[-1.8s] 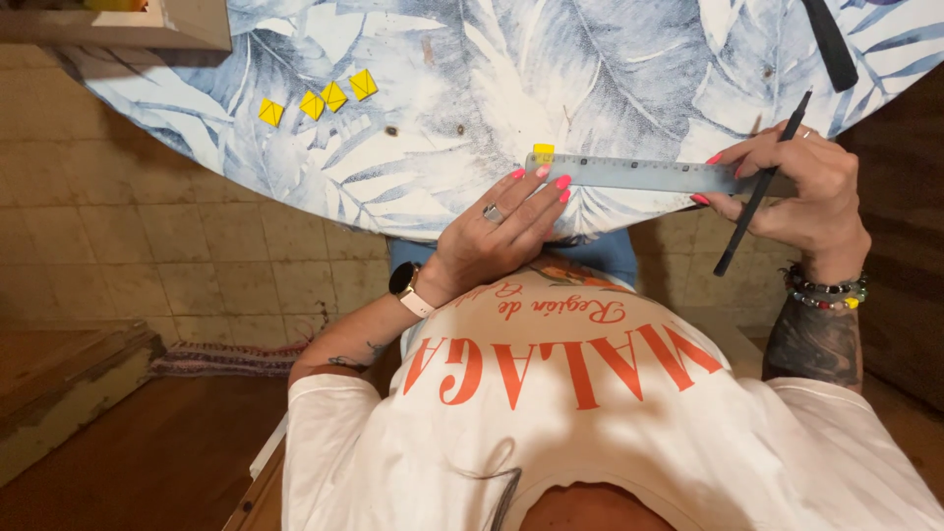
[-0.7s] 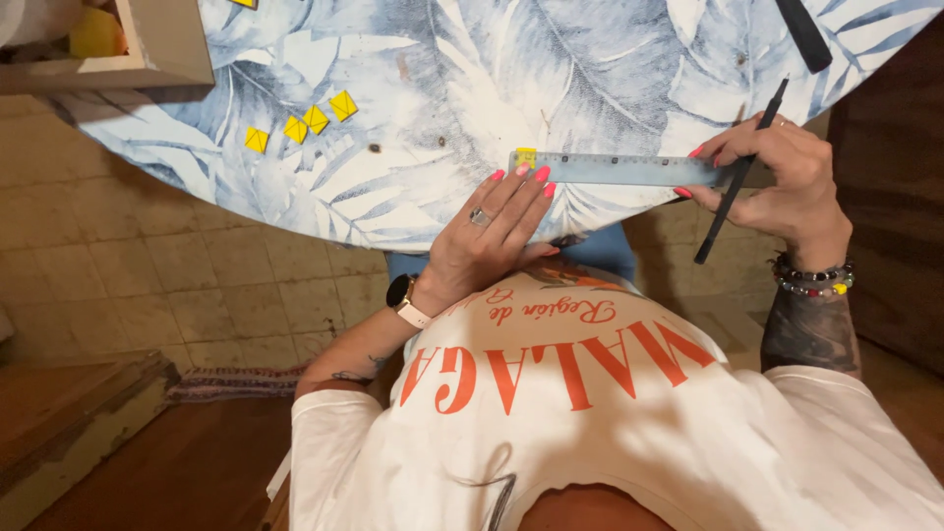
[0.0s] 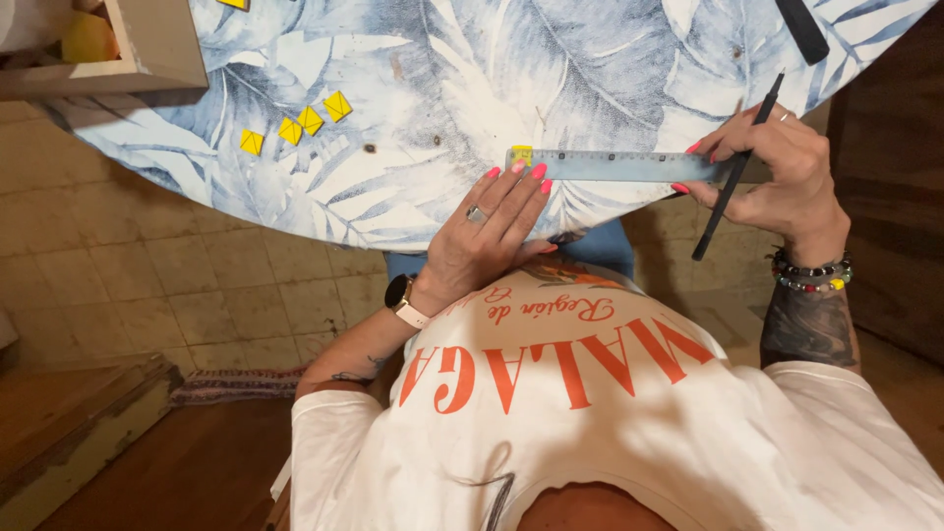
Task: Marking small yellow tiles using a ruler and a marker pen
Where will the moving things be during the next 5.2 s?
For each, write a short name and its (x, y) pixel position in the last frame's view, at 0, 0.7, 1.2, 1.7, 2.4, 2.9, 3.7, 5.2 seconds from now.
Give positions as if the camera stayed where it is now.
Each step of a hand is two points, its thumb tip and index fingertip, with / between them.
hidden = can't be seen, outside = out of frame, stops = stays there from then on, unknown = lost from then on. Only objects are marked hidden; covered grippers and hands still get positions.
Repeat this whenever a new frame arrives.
clear plastic ruler: (639, 167) (662, 153) (645, 151) (653, 151) (661, 150) (638, 169) (686, 103) (553, 145)
black marker pen: (737, 167) (653, 122) (622, 138) (620, 140) (634, 148) (752, 171) (809, 182) (636, 104)
left hand: (559, 249)/(546, 186) (552, 250)/(542, 178) (545, 244)/(535, 179) (551, 243)/(539, 181) (552, 239)/(541, 180) (550, 236)/(541, 187) (538, 188)/(515, 146) (477, 210)/(492, 190)
right hand: (682, 176)/(717, 160) (563, 124)/(563, 127) (544, 130)/(544, 135) (542, 129)/(545, 139) (566, 123)/(547, 128) (699, 190)/(744, 154) (743, 160)/(816, 150) (591, 140)/(624, 108)

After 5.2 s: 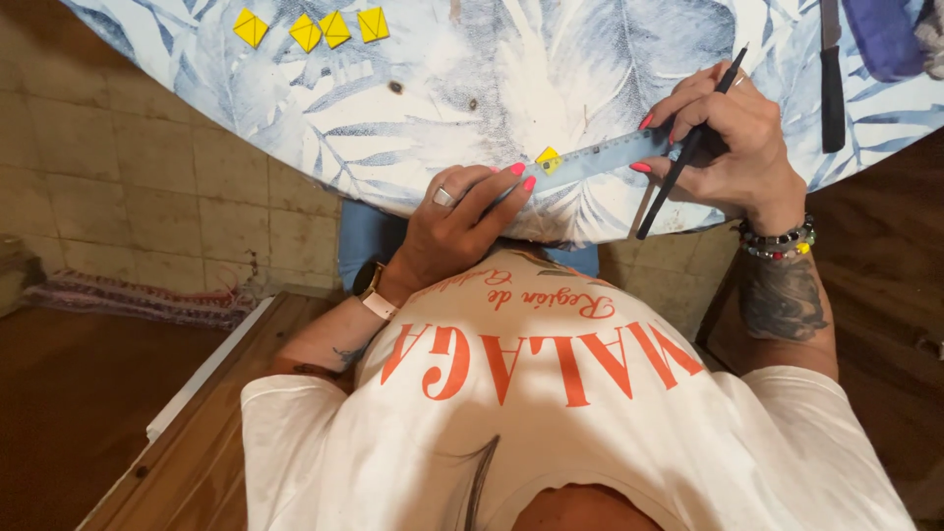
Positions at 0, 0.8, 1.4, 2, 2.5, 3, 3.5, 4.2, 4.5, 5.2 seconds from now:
clear plastic ruler: (602, 158) (600, 155) (596, 156) (582, 162) (577, 164) (581, 162) (575, 162) (581, 157) (575, 158) (598, 173)
black marker pen: (692, 143) (694, 141) (738, 137) (727, 157) (717, 138) (675, 145) (670, 145) (648, 146) (638, 144) (662, 149)
left hand: (507, 201)/(527, 184) (508, 198)/(526, 182) (508, 198)/(522, 184) (498, 200)/(516, 184) (520, 249)/(516, 186) (503, 203)/(517, 186) (503, 208)/(517, 186) (521, 255)/(518, 183) (499, 207)/(513, 183) (507, 209)/(522, 199)
right hand: (633, 163)/(678, 142) (631, 166)/(681, 140) (626, 171)/(693, 118) (650, 130)/(647, 124) (617, 131)/(615, 134) (585, 146)/(591, 147) (578, 147)/(583, 152) (556, 151)/(560, 156) (550, 155)/(554, 159) (641, 176)/(639, 148)

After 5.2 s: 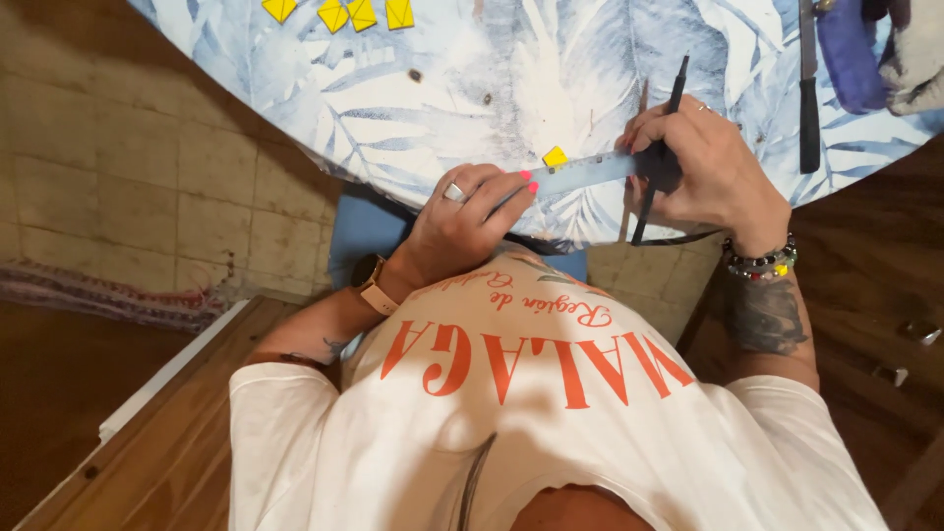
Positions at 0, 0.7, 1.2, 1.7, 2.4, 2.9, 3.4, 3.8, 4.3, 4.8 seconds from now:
clear plastic ruler: (602, 168) (592, 159) (587, 157) (585, 157) (583, 153) (581, 152) (582, 150) (583, 151) (591, 154) (728, 69)
black marker pen: (661, 150) (662, 142) (717, 129) (697, 139) (644, 145) (640, 145) (643, 139) (662, 138) (652, 157) (822, 152)
left hand: (516, 195)/(531, 187) (529, 234)/(526, 177) (513, 198)/(521, 178) (509, 190)/(520, 178) (521, 236)/(520, 180) (506, 195)/(520, 177) (506, 190)/(521, 176) (514, 205)/(521, 176) (509, 184)/(525, 173) (539, 185)/(556, 145)
right hand: (639, 176)/(640, 148) (624, 167)/(639, 139) (658, 157)/(691, 100) (659, 113)/(664, 95) (576, 141)/(571, 151) (569, 139)/(568, 153) (570, 137)/(571, 148) (594, 134)/(595, 148) (603, 174)/(616, 137) (757, 132)/(810, 118)

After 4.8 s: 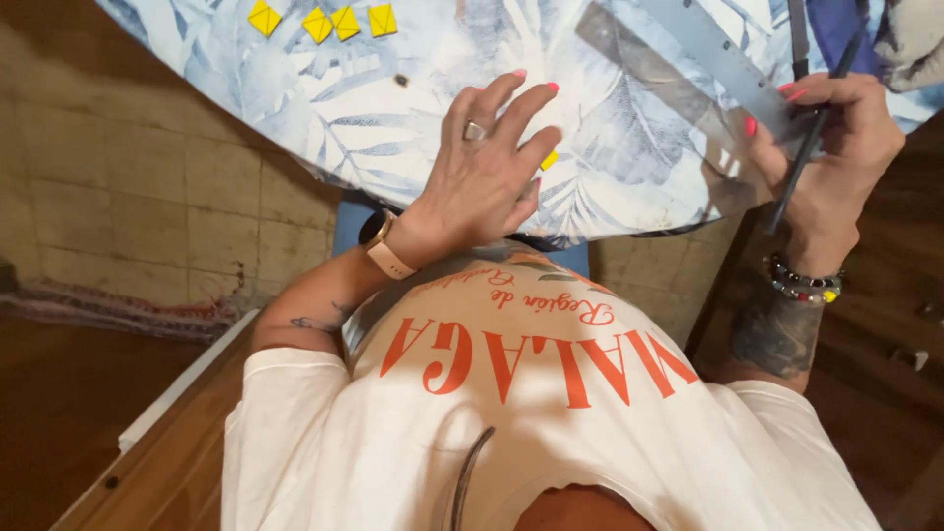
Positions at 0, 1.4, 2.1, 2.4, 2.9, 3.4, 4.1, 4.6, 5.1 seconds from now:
clear plastic ruler: (715, 52) (604, 150) (597, 143) (600, 143) (598, 139) (598, 136) (594, 122) stops
black marker pen: (816, 130) (679, 177) (675, 174) (675, 175) (674, 171) (697, 159) (705, 167) (684, 159) (681, 155)
left hand: (531, 179)/(545, 138) (516, 142)/(542, 132) (515, 137)/(530, 132) (515, 137)/(533, 129) (513, 136)/(531, 131) (509, 132)/(525, 130) (509, 131)/(525, 129) (511, 132)/(530, 126) (512, 135)/(534, 126)
right hand: (748, 114)/(802, 96) (625, 173)/(657, 164) (618, 169)/(646, 157) (620, 168)/(647, 157) (619, 164)/(645, 153) (642, 159)/(665, 143) (647, 143)/(653, 136) (618, 140)/(618, 139) (615, 132)/(615, 137)

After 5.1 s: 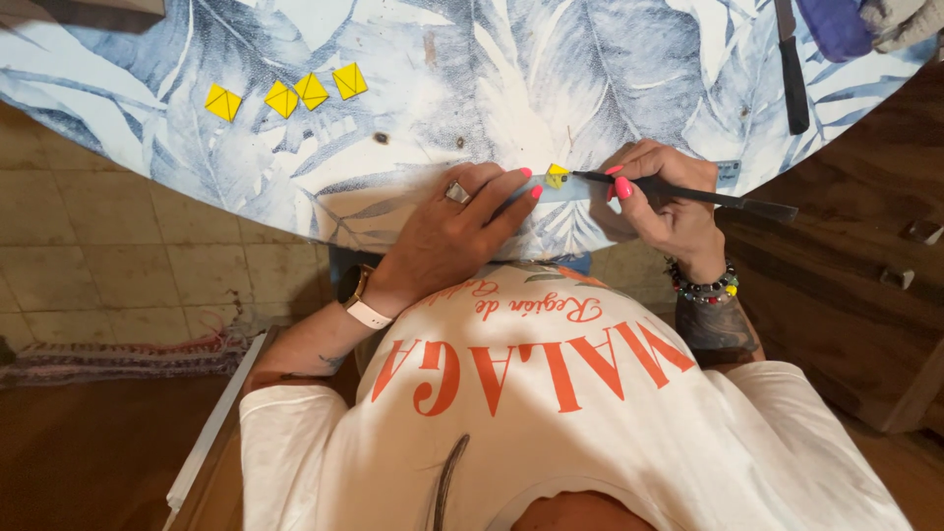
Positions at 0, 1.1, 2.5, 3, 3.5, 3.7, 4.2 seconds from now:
black marker pen: (684, 193) (681, 197) (680, 189) (666, 189) stops
right hand: (615, 176)/(614, 177) (608, 177)/(610, 184) (607, 174)/(610, 180) (588, 173)/(589, 183) (588, 173)/(591, 181) (576, 175)/(576, 184) (576, 179)/(576, 180)

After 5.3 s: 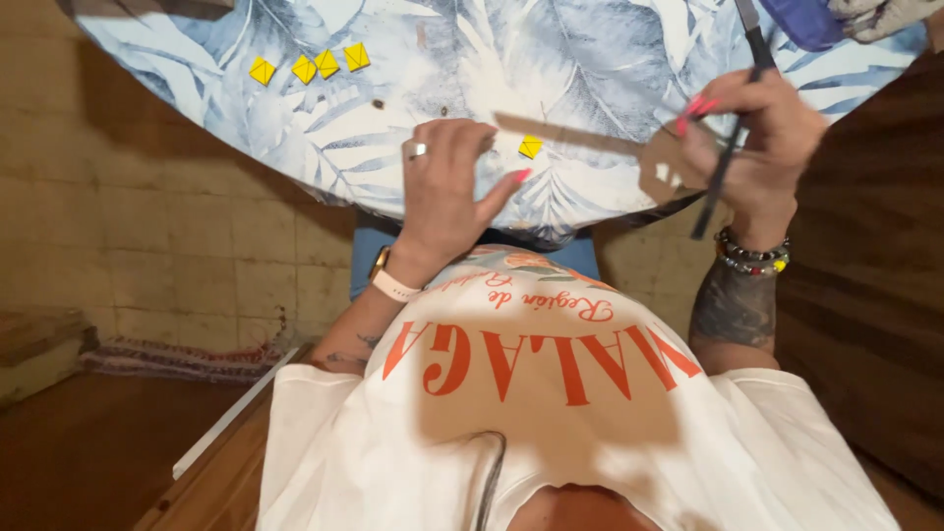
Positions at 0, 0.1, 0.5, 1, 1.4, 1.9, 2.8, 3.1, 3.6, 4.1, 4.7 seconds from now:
clear plastic ruler: (681, 44) (703, 43) outside outside outside outside (717, 33) (690, 29) (647, 40) (683, 57) (566, 146)
black marker pen: (729, 150) (796, 124) (729, 128) (733, 161) (739, 114) (752, 116) (722, 115) (712, 115) (705, 116) (750, 144) (694, 167)
small yellow square tile: (529, 148) (529, 148) (527, 157) (319, 9) (322, 16) stops
small yellow square tile: hidden hidden outside outside outside outside (512, 125) (511, 130) (509, 127) (507, 123) (502, 107)
left hand: (523, 174)/(492, 139) (544, 176)/(506, 137) (533, 170)/(516, 146) (333, 16)/(304, 4) outside (545, 42)/(531, 13) (528, 152)/(502, 108) (506, 138)/(503, 121) (500, 140)/(505, 118) (497, 141)/(510, 104) (478, 157)/(491, 158)
right hand: (680, 108)/(703, 102) (729, 100)/(779, 94) (674, 116)/(714, 92) (687, 99)/(717, 95) (688, 85)/(717, 84) (713, 77)/(735, 89) (680, 95)/(699, 94) (668, 98)/(692, 95) (654, 107)/(680, 96) (694, 122)/(745, 131) (632, 175)/(673, 162)

